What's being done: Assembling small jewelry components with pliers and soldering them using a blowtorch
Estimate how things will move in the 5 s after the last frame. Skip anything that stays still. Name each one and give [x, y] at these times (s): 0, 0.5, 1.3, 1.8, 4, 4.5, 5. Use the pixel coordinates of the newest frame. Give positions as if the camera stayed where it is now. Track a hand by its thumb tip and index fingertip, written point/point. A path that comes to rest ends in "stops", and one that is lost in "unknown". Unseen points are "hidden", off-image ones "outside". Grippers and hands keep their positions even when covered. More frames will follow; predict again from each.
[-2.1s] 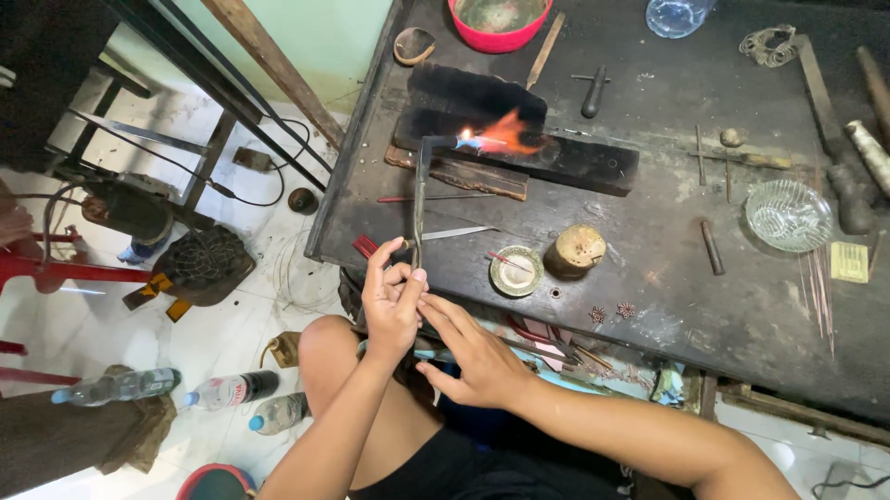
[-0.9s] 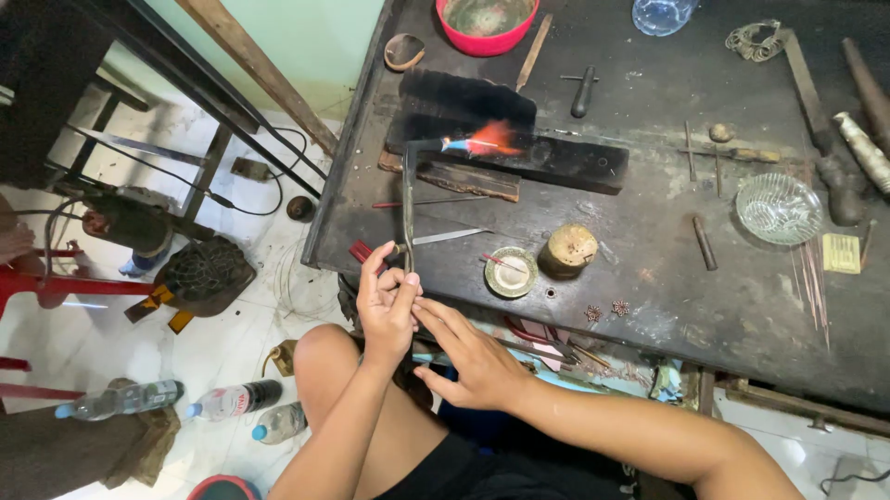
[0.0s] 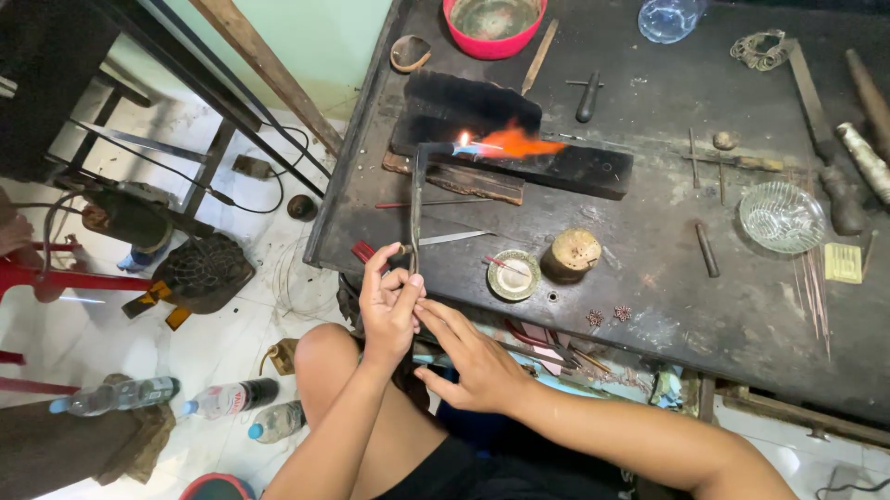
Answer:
metal blowtorch with bent nozzle: [414, 226] [415, 223] [409, 222] [408, 221] [421, 227] [415, 226] [157, 178]
left hand: [416, 276]/[399, 246] [417, 275]/[399, 245] [414, 275]/[394, 245] [413, 275]/[392, 245] [421, 273]/[404, 243] [414, 274]/[396, 244] [189, 227]/[141, 187]

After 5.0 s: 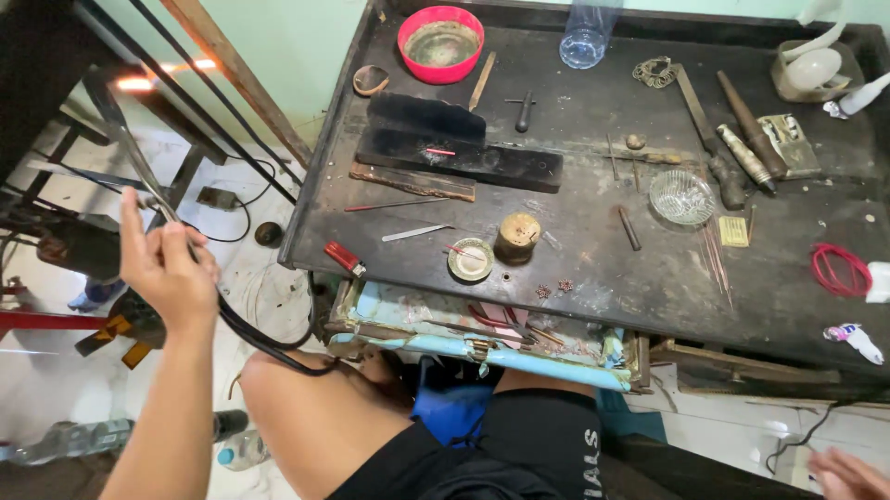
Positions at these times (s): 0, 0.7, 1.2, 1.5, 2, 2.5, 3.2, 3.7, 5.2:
metal blowtorch with bent nozzle: [147, 178] [255, 138] [308, 162] [304, 174] [320, 129] [320, 129] [320, 129] hidden hidden
steel tweezers: [416, 232] [416, 232] [416, 232] [416, 232] [423, 233] [415, 170] [418, 148] [421, 81] [435, 62]
small copper-colored metal rod: [441, 151] [441, 151] [441, 151] [441, 151] [441, 151] [441, 151] [440, 153] [445, 80] hidden
light blue lined tool drawer: [484, 333] [482, 330] [481, 324] [484, 329] [481, 359] [483, 368] [486, 379] stops
left hand: [172, 228]/[127, 192] [239, 168]/[248, 143] [289, 200]/[304, 185] [283, 203]/[280, 198] [411, 250]/[414, 230] [389, 187]/[409, 173] [398, 149]/[403, 150] [407, 80]/[413, 81] [428, 67]/[416, 52]
right hand: [787, 474]/[795, 447] [556, 380]/[554, 363] [550, 370]/[548, 358] [544, 375]/[546, 354] [538, 429]/[540, 409] unknown

